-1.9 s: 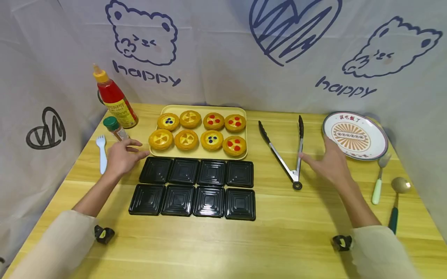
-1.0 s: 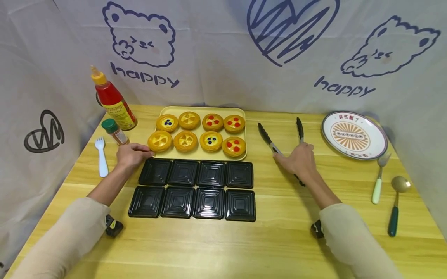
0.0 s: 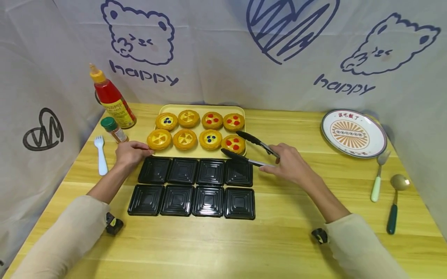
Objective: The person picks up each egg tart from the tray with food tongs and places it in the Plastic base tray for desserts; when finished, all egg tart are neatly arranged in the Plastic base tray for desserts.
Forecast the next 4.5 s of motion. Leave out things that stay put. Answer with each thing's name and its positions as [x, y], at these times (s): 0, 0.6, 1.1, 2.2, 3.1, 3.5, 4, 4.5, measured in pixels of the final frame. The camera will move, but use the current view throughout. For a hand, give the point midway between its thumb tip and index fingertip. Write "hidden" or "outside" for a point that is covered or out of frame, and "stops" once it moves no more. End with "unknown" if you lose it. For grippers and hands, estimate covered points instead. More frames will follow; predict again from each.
metal tongs with black tips: [262, 155] [271, 168] [271, 178] [238, 145] [231, 164] [211, 146] [209, 150] [211, 171]
egg tart with red berries: [233, 144] [240, 158] [239, 168] stops
egg tart with blueberries: [210, 139] [210, 139] [210, 139] [210, 138] [211, 169] stops
egg tart with yellow fruit: [184, 139] [184, 139] [184, 139] [184, 139] [184, 139] [184, 139] [185, 144] [183, 167]
right hand: [261, 157] [273, 169] [273, 179] [238, 148] [237, 165] [215, 149] [214, 151] [217, 170]

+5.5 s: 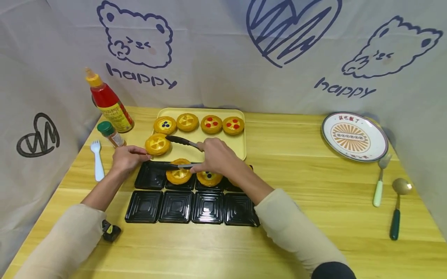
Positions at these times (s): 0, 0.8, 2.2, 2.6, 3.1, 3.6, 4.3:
metal tongs with black tips: [187, 155] [185, 149] [227, 151] [259, 136] [262, 138] [279, 173] [281, 215]
egg tart with yellow fruit: [158, 144] [158, 144] [151, 173] stops
egg tart with red berries: [233, 126] [233, 126] [233, 126] [233, 126] [236, 128] [241, 160] [241, 206]
right hand: [193, 157] [191, 153] [229, 152] [258, 138] [262, 140] [283, 175] [285, 216]

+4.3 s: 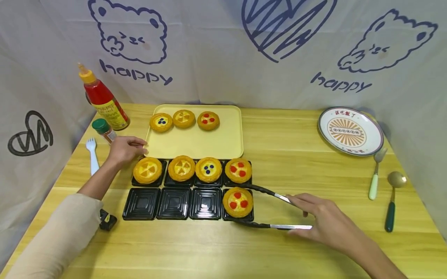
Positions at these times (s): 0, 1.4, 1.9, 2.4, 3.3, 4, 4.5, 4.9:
metal tongs with black tips: [278, 211] [232, 132] [236, 169] [237, 203] [220, 135] [211, 128] [221, 142] [212, 183]
egg tart with red berries: [208, 121] [208, 122] [203, 163] [205, 200] stops
egg tart with yellow fruit: [184, 119] [184, 119] [184, 119] [184, 119] [184, 119] [185, 121] [188, 135] [172, 181]
right hand: [282, 211] [234, 133] [242, 171] [245, 202] [225, 138] [213, 128] [225, 144] [220, 181]

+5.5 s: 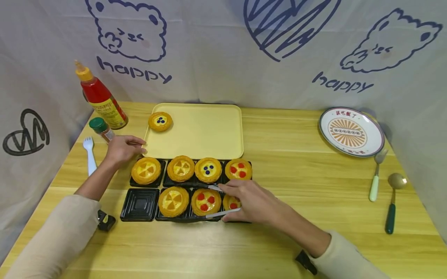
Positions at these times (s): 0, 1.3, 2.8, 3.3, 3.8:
metal tongs with black tips: [211, 201] [188, 128] [174, 201] [191, 200] [260, 188]
egg tart with blueberries: [160, 122] [161, 121] [136, 203] stops
right hand: [219, 198] [191, 129] [184, 198] [200, 196] [262, 188]

